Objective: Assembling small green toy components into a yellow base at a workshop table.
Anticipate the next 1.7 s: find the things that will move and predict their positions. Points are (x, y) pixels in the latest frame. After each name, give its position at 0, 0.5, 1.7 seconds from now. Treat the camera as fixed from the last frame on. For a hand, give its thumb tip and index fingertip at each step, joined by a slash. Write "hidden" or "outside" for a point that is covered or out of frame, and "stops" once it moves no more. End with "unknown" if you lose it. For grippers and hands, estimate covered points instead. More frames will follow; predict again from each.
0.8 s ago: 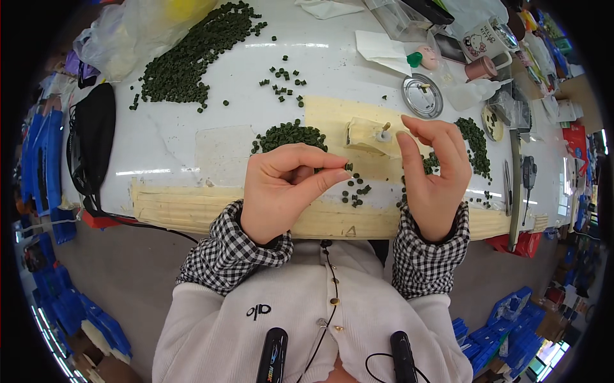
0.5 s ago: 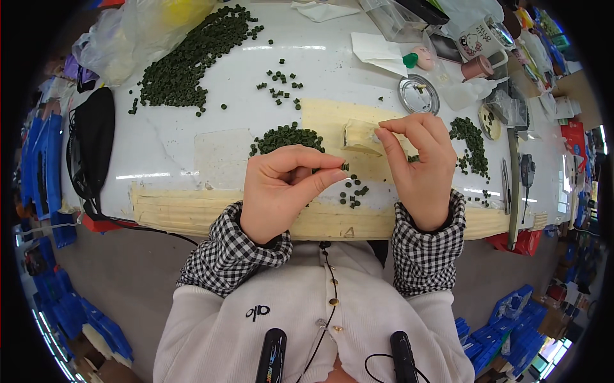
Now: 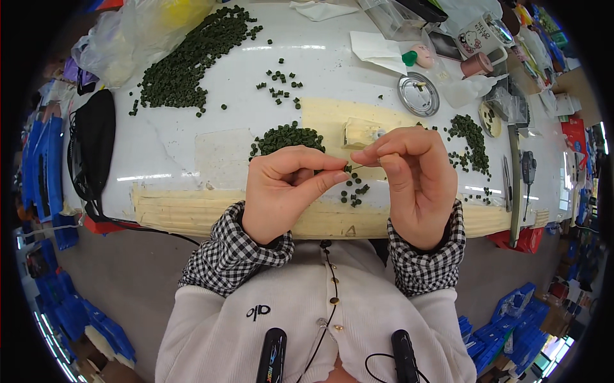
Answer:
thin glue applicator with tan handle: (370, 163) (368, 163) (380, 128)
right hand: (380, 154)/(382, 148) (381, 154)/(382, 151) (360, 192)/(352, 167)

